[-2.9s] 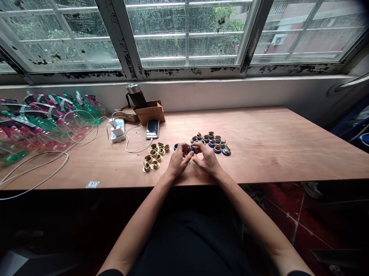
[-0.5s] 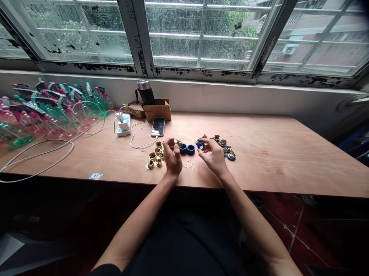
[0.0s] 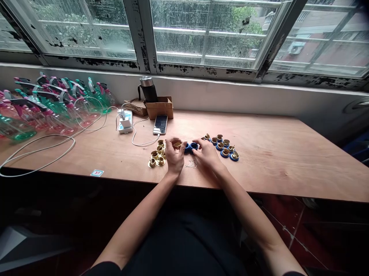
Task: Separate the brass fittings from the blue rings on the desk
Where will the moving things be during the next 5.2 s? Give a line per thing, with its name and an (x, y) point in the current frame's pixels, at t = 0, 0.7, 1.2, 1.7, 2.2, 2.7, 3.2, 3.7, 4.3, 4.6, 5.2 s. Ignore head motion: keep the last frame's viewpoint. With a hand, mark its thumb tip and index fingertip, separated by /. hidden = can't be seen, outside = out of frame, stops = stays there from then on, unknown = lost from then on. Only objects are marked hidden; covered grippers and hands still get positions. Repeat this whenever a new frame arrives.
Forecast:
brass fitting: (178, 145) (194, 150) (199, 153) (201, 150) (200, 149) (194, 145) (168, 147) (169, 147) (169, 146) (173, 143) hidden
left hand: (186, 142)/(179, 140) (197, 152)/(195, 142) (202, 158)/(199, 145) (201, 156)/(199, 149) (200, 155)/(199, 148) (194, 149)/(195, 143) (175, 151)/(175, 147) (174, 152)/(174, 148) (175, 152)/(173, 144) (182, 143)/(180, 140) (197, 151)/(198, 150)
right hand: (194, 149)/(192, 142) (193, 156)/(193, 152) (197, 157)/(200, 158) (204, 152)/(205, 154) (205, 151)/(205, 154) (208, 149)/(208, 155) (194, 159)/(197, 162) (191, 164)/(192, 165) (205, 151)/(204, 144) stops

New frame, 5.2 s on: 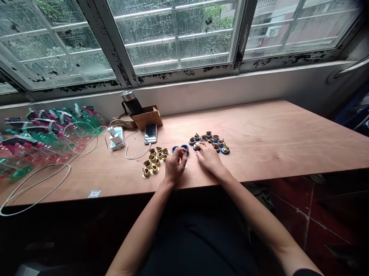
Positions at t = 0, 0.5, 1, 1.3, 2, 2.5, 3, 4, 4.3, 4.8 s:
brass fitting with blue ring: (197, 147) (194, 149) (192, 149) (189, 150) (187, 152) (187, 153) (189, 153) stops
left hand: (186, 154)/(187, 152) (185, 153)/(186, 152) (188, 155)/(189, 156) (186, 153)/(186, 155) (184, 154)/(186, 158) stops
right hand: (198, 151)/(194, 146) (196, 151)/(191, 149) (195, 148)/(193, 146) (193, 149)/(194, 146) (187, 158)/(184, 146) (188, 157)/(184, 147) (190, 160)/(186, 151) stops

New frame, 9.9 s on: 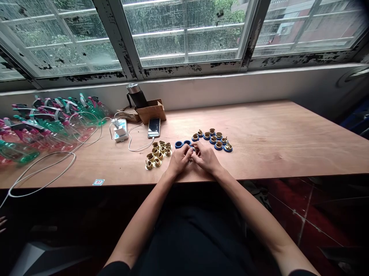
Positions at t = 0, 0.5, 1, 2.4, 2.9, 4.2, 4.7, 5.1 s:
left hand: (193, 149)/(191, 154) (193, 149)/(192, 154) (193, 149)/(192, 152) (193, 149)/(191, 145) (192, 148)/(190, 144) (193, 149)/(191, 146) stops

